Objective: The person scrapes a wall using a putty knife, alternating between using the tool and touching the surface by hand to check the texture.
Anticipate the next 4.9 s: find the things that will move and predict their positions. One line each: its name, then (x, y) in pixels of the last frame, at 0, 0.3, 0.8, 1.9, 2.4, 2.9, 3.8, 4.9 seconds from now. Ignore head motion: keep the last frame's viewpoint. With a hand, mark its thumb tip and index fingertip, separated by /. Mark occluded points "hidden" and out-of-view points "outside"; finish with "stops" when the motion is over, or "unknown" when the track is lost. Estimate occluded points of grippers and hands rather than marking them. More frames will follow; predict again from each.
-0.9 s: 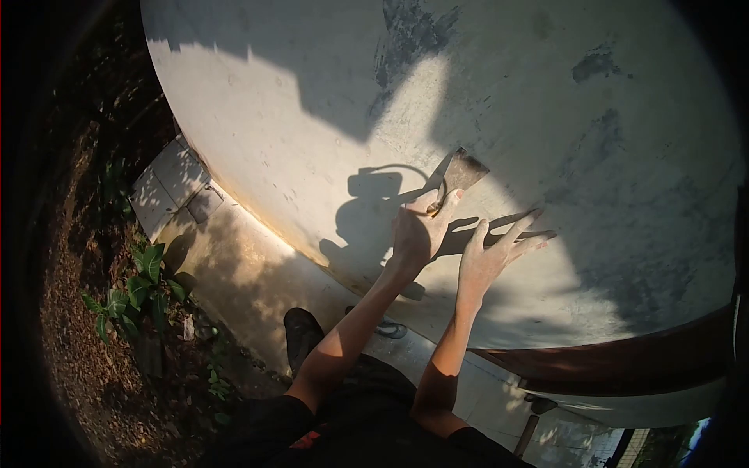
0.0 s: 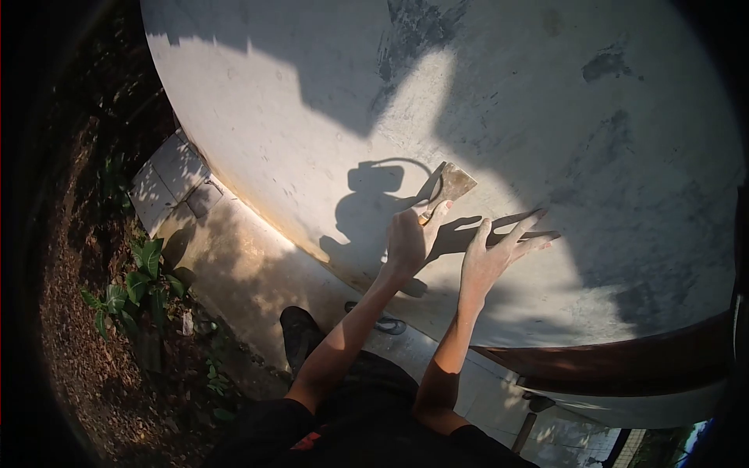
metal putty knife: (448, 190) (433, 209) (435, 210) (437, 204) (440, 201) (443, 207) (442, 208) (463, 196)
left hand: (446, 206)/(433, 214) (437, 217)/(426, 228) (441, 220)/(432, 230) (441, 217)/(430, 230) (441, 217)/(427, 232) (446, 220)/(433, 237) (447, 221)/(439, 227) (446, 223)/(444, 224)

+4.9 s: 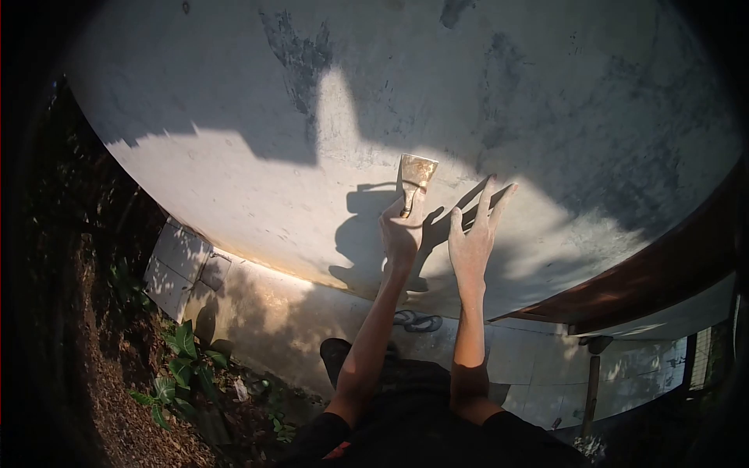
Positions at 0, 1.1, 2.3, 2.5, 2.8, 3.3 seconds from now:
metal putty knife: (414, 179) (415, 181) (408, 176) (410, 167) (437, 169) (432, 169)
left hand: (409, 209)/(409, 210) (412, 206)/(411, 199) (399, 179)/(409, 211) (399, 169)/(402, 196) (386, 176)/(378, 157) (361, 193)/(349, 149)
right hand: (460, 211)/(495, 175) (447, 205)/(489, 174) (408, 199)/(406, 193) (403, 199)/(406, 192) (422, 188)/(450, 173) (417, 203)/(426, 167)

